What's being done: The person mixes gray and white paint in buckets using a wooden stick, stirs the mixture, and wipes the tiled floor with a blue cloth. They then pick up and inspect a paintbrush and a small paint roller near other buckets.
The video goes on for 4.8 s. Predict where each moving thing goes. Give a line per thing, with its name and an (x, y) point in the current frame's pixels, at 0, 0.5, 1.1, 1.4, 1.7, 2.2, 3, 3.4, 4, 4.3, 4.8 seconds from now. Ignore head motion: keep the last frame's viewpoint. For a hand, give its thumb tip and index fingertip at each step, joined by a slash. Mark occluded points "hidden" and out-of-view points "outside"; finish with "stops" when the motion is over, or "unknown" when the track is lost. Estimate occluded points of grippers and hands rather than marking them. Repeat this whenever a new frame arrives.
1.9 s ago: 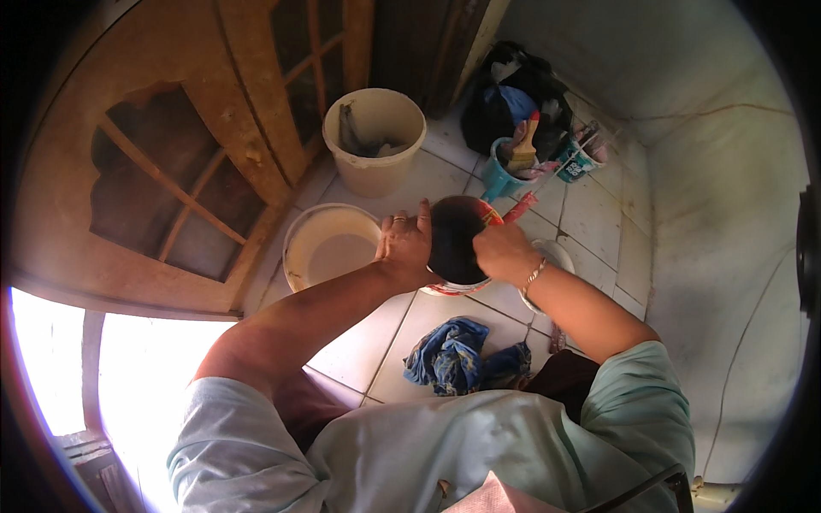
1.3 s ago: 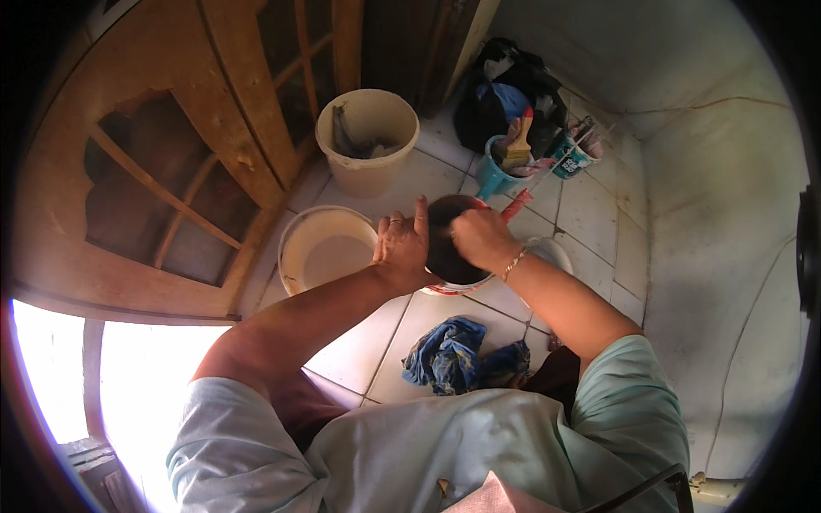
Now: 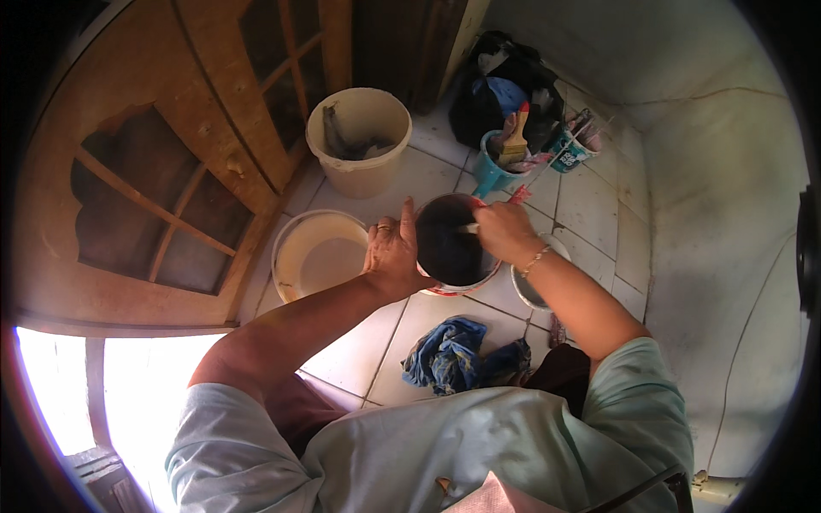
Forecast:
red and white bucket of gray paint: (454, 244) (452, 243) (445, 241) (443, 240) (443, 238) (456, 267) (520, 188) (513, 177) (508, 208) (534, 210) (515, 209)
wooden stirring stick: (470, 230) (463, 264) (449, 267) (454, 250) (459, 234) (483, 225) (537, 204) (569, 173) (564, 203) (557, 200) (536, 236)
left hand: (434, 282)/(405, 198) (437, 279)/(407, 201) (438, 275)/(420, 278) (439, 270)/(429, 275) (441, 270)/(429, 274) (432, 273)/(420, 263) (495, 138)/(486, 119) (508, 110)/(500, 93) (512, 151)/(499, 127) (525, 159)/(526, 131) (503, 156)/(496, 133)
right hand: (477, 232)/(482, 231) (468, 247)/(472, 244) (461, 254)/(463, 253) (468, 249)/(470, 251) (465, 236)/(467, 238) (468, 245)/(468, 239) (569, 231)/(567, 223) (595, 217)/(599, 215) (583, 227)/(587, 226) (574, 221)/(577, 221) (554, 240)/(558, 240)

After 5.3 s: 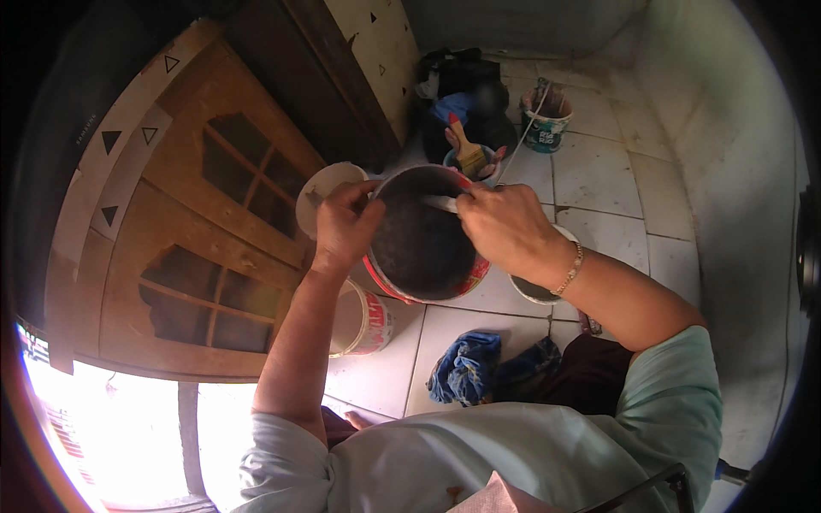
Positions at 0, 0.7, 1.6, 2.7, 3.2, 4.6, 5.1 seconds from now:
red and white bucket of gray paint: (423, 235) (429, 258) (490, 274) (495, 280) (508, 275) (513, 250) (512, 248)
wooden stirring stick: (444, 204) (474, 220) (562, 246) (584, 249) (590, 250) (597, 246) (601, 245)
left hand: (378, 204)/(377, 186) (406, 189)/(398, 173) (502, 213)/(494, 215) (513, 224)/(510, 222) (531, 228)/(529, 223) (558, 233)/(555, 224) (556, 239)/(554, 227)
right hand: (476, 232)/(476, 232) (505, 216)/(511, 213) (586, 226)/(588, 224) (602, 233)/(605, 232) (605, 229)/(603, 225) (610, 232)/(613, 235) (614, 228)/(622, 233)

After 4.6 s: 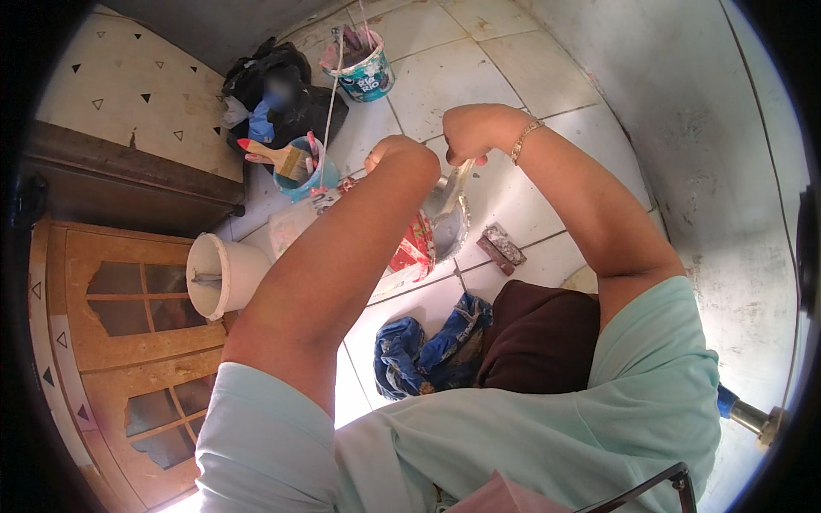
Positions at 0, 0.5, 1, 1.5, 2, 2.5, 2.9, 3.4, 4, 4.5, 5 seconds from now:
red and white bucket of gray paint: (366, 237) (364, 234) (359, 229) (348, 255) (302, 276) (274, 316) (285, 336) (287, 309) stops
wooden stirring stick: (455, 183) (460, 179) (459, 184) (461, 169) (384, 197) (280, 279) (268, 312) (280, 305) (309, 292) (312, 305) (312, 305)
left hand: (408, 190)/(405, 178) (409, 196)/(405, 181) (412, 182)/(409, 174) (367, 185)/(367, 178) (272, 233)/(278, 213) (238, 304)/(238, 273) (255, 316)/(254, 290) (263, 312)/(257, 294) (256, 429)/(253, 411) (263, 436)/(263, 429) (255, 438)/(254, 428)
right hand: (463, 159)/(471, 158) (466, 151)/(481, 151) (466, 152)/(475, 151) (475, 135)/(491, 137) (422, 153)/(419, 151) (263, 294)/(251, 284) (250, 328)/(240, 321) (259, 312)/(257, 303) (291, 297)/(294, 286) (453, 158)/(477, 161) (470, 199)/(474, 200)

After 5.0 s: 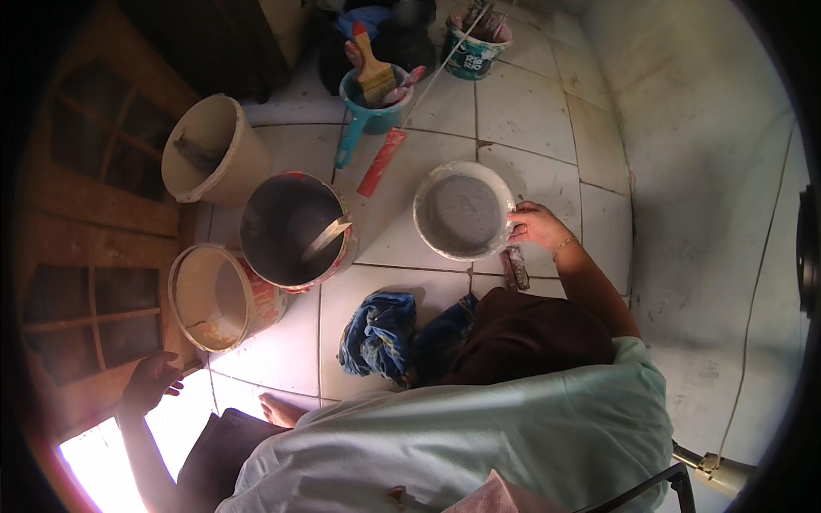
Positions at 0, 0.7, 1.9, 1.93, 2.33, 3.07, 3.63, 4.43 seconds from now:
white water bucket with red label: (222, 296) (222, 296) (222, 296) (222, 296) (222, 296) (239, 281) (192, 300) (190, 276)
left hand: (175, 374)/(174, 359) (170, 366)/(169, 350) (170, 346)/(180, 343) (168, 344)/(180, 341) (174, 334)/(192, 326) (210, 322)/(214, 310) (141, 323)/(146, 319) (128, 266)/(129, 232)
right hand: (510, 212)/(508, 214) (510, 232)/(508, 231) (498, 225)/(497, 222) (496, 225)/(494, 223) (521, 208)/(523, 208) (400, 199)/(403, 174) (390, 221)/(389, 193) (423, 225)/(424, 198)

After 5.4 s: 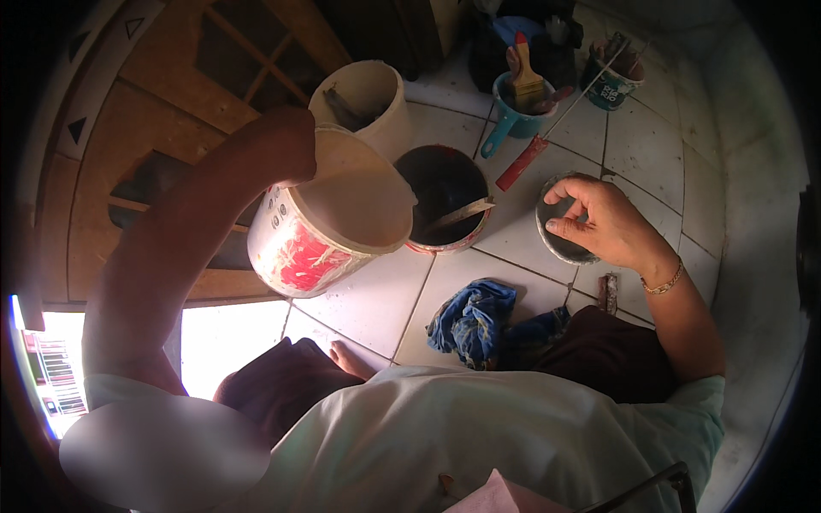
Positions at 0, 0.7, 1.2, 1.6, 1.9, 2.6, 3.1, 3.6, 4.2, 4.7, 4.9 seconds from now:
wooden stirring stick: (462, 213) (462, 213) (462, 213) (462, 213) (462, 213) (462, 213) (462, 213) (462, 213) (462, 213) (455, 204) (438, 212)
white water bucket with red label: (332, 212) (333, 213) (289, 211) (236, 238) (236, 235) (238, 225) (239, 225) (253, 216) (329, 242) (356, 241) (354, 239)
blue cloth: (480, 323) (480, 323) (478, 325) (449, 339) (382, 310) (413, 308) (436, 297) (428, 299) (436, 315) stops
left hand: (288, 163)/(294, 157) (285, 171)/(292, 158) (230, 221)/(234, 197) (179, 242)/(179, 216) (171, 242)/(168, 217) (172, 226)/(173, 198) (171, 223)/(176, 196) (181, 211)/(182, 189) (271, 245)/(273, 228) (310, 253)/(308, 243) (307, 254)/(295, 240)
right hand: (554, 226)/(555, 206) (547, 232)/(550, 211) (511, 334)/(503, 302) (429, 337)/(422, 318) (340, 251)/(346, 221) (364, 291)/(364, 281) (345, 279)/(346, 270) (347, 280)/(349, 273) (442, 267)/(453, 258) (477, 203)/(487, 185) (438, 213)/(446, 203)

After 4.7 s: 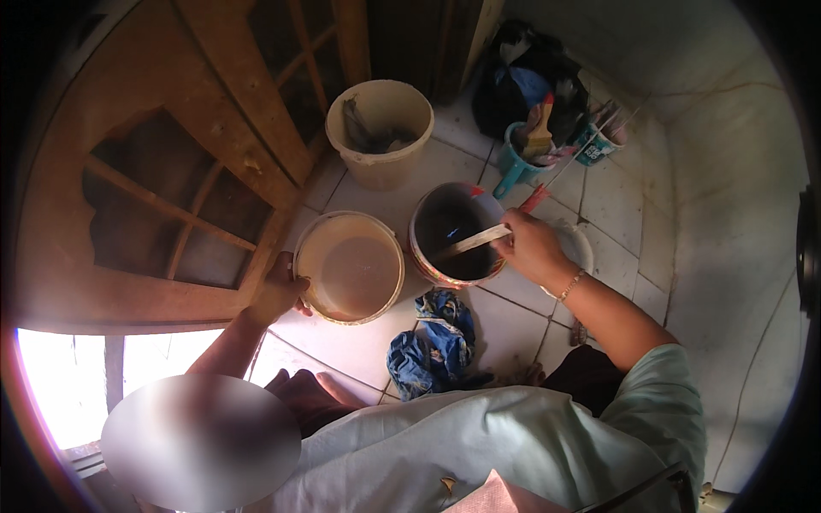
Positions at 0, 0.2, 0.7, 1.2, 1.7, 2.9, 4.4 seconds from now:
red and white bucket of gray paint: (458, 235) (458, 235) (458, 235) (456, 234) (462, 233) (531, 140) (516, 164)
wooden stirring stick: (475, 241) (458, 248) (460, 258) (477, 236) (495, 239) (564, 179) (592, 168)
left hand: (307, 277)/(299, 265) (301, 278)/(285, 260) (421, 296)/(410, 296) (479, 259)/(445, 259) (457, 262)/(463, 251) (498, 189)/(442, 137) (458, 169)/(442, 102)
right hand: (497, 242)/(506, 227) (461, 249)/(467, 239) (467, 257)/(476, 250) (486, 242)/(494, 237) (504, 232)/(511, 225) (583, 208)/(596, 206) (608, 174)/(622, 157)

